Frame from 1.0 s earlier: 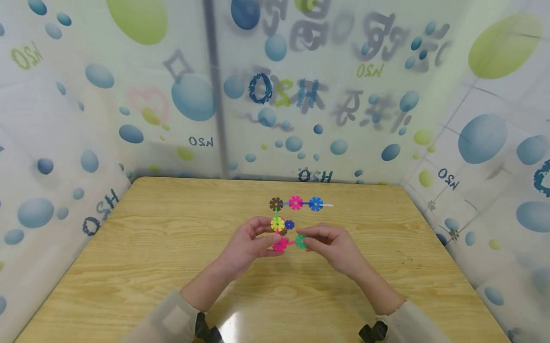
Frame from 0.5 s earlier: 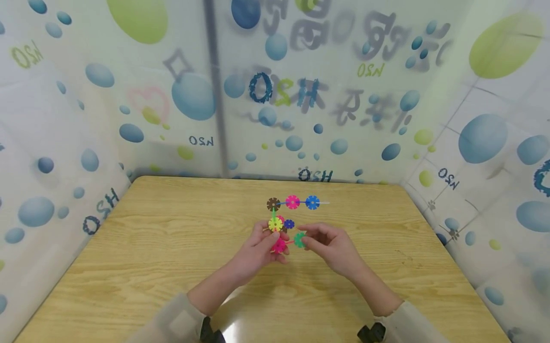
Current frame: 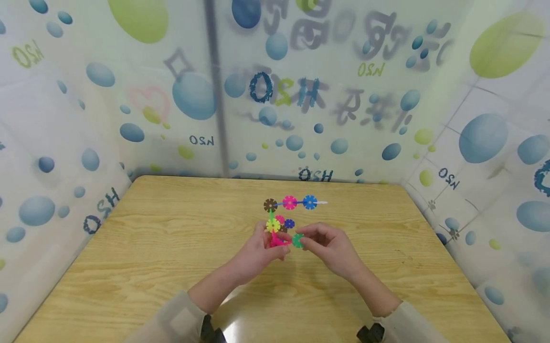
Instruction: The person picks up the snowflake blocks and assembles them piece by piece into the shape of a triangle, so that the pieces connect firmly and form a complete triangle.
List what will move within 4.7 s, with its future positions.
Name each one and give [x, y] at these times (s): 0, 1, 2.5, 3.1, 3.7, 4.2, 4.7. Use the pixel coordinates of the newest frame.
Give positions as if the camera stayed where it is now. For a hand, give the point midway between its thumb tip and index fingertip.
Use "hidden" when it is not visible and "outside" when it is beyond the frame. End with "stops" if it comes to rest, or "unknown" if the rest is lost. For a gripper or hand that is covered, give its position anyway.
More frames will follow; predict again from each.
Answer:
multicolored snowflake block chain: [272, 218] [273, 219] [285, 227] [281, 252] [276, 255] [267, 254] [266, 255]
green snowflake block: [298, 241] [294, 244] [298, 227] [294, 226] [288, 226] [273, 221] [273, 223]
left hand: [279, 234] [280, 237] [285, 227] [285, 228] [280, 227] [266, 222] [266, 223]
right hand: [294, 237] [290, 241] [296, 229] [292, 230] [287, 230] [294, 221] [285, 220]

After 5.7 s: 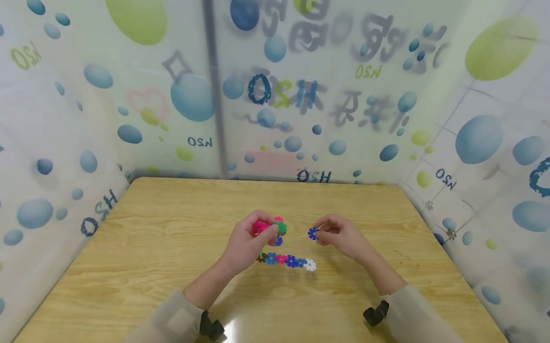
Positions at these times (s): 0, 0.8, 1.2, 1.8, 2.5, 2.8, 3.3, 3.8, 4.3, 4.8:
green snowflake block: [280, 228] [286, 230] [287, 232] [287, 232] [289, 235] [288, 232] [287, 232] [283, 231] [272, 225] [269, 225]
dark blue snowflake block: [313, 233] [301, 231] [300, 231] [300, 232] [300, 236] [300, 234] [298, 233] [294, 233] [283, 226] [281, 227]
left hand: [272, 226] [277, 229] [280, 233] [282, 235] [281, 238] [281, 236] [281, 236] [277, 234] [266, 227] [264, 227]
right hand: [311, 231] [299, 226] [298, 226] [296, 231] [295, 235] [296, 231] [293, 232] [289, 231] [294, 224] [282, 232]

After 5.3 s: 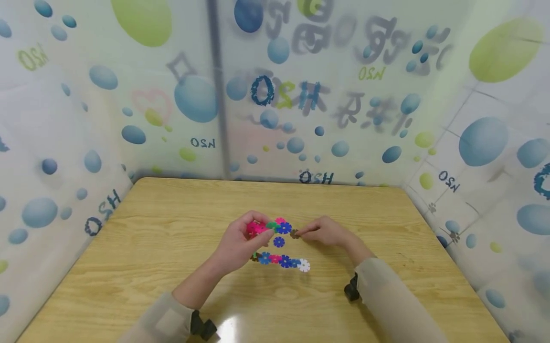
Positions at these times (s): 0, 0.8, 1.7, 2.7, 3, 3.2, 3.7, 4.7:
brown snowflake block: [295, 233] [298, 233] [311, 229] [305, 228] [305, 230] [303, 229] [301, 230] [297, 230]
left hand: [268, 228] [271, 229] [279, 235] stops
right hand: [294, 236] [293, 234] [308, 228] [304, 229] [303, 232] [302, 231] [301, 232] [294, 234]

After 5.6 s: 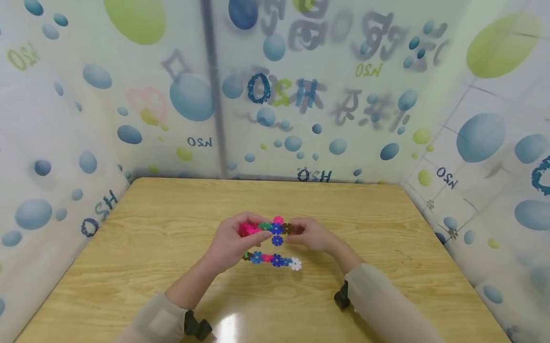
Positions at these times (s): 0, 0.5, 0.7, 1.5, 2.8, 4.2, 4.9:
multicolored snowflake block chain: [257, 257] [259, 259] [261, 259] [260, 260] [262, 262] [265, 263] [266, 265]
dark blue snowflake block: [277, 240] [277, 240] [277, 241] [297, 241] [305, 236] stops
right hand: [281, 237] [272, 238] [271, 238] [294, 238] [303, 232] stops

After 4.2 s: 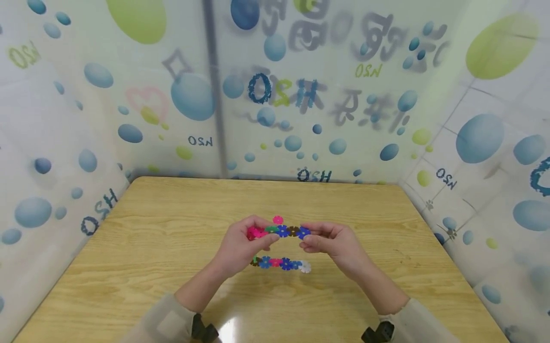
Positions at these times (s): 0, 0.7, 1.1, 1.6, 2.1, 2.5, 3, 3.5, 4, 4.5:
multicolored snowflake block chain: [265, 262] [266, 264] [268, 254] [273, 256] [296, 265] [296, 267] [295, 271] [295, 279] [288, 286] [288, 283]
green snowflake block: [272, 229] [274, 230] [264, 216] [267, 222] [275, 237] [271, 242] [268, 248] [263, 259] [256, 262] [255, 258]
dark blue snowflake block: [283, 232] [286, 233] [276, 215] [274, 214] [280, 228] [275, 233] [271, 238] [265, 248] [257, 251] [258, 247]
brown snowflake block: [294, 232] [297, 232] [286, 212] [284, 209] [286, 218] [280, 224] [275, 229] [266, 238] [259, 241] [260, 237]
dark blue snowflake block: [304, 233] [307, 233] [296, 211] [295, 205] [293, 210] [288, 215] [281, 219] [269, 227] [262, 229] [263, 226]
left hand: [271, 234] [274, 234] [264, 220] [262, 214] [272, 223] [274, 227] [278, 229] [278, 229] [271, 234] [273, 232]
right hand: [299, 231] [301, 231] [303, 236] [301, 237] [304, 226] [302, 228] [300, 230] [295, 234] [290, 221] [273, 220]

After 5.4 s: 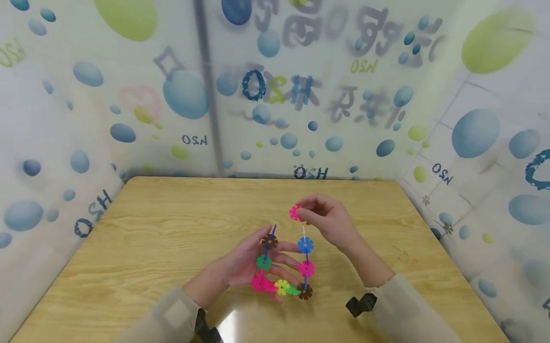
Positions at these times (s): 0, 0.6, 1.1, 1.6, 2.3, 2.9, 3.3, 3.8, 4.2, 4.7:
multicolored snowflake block chain: [295, 291] [297, 295] [297, 290] [296, 291] [293, 279] [294, 278] [291, 275] [290, 275] [289, 275] [295, 273]
green snowflake block: [264, 263] [268, 266] [270, 262] [267, 265] [261, 256] [264, 254] [266, 252] stops
dark blue snowflake block: [266, 252] [271, 255] [271, 255] [272, 255] [265, 245] [268, 243] hidden hidden hidden [272, 241]
brown snowflake block: [270, 242] [274, 245] [277, 239] [277, 242] [269, 234] [272, 233] stops
pink snowflake block: [296, 212] [284, 224] [288, 222] [288, 226] [276, 215] [276, 213] [281, 215] stops
left hand: [284, 238] [286, 242] [287, 241] [284, 245] [275, 235] [276, 225] [274, 220] [273, 215] stops
right hand: [292, 210] [279, 219] [281, 216] [282, 222] [301, 219] [291, 231] [288, 233] [285, 235] [284, 234] [286, 231]

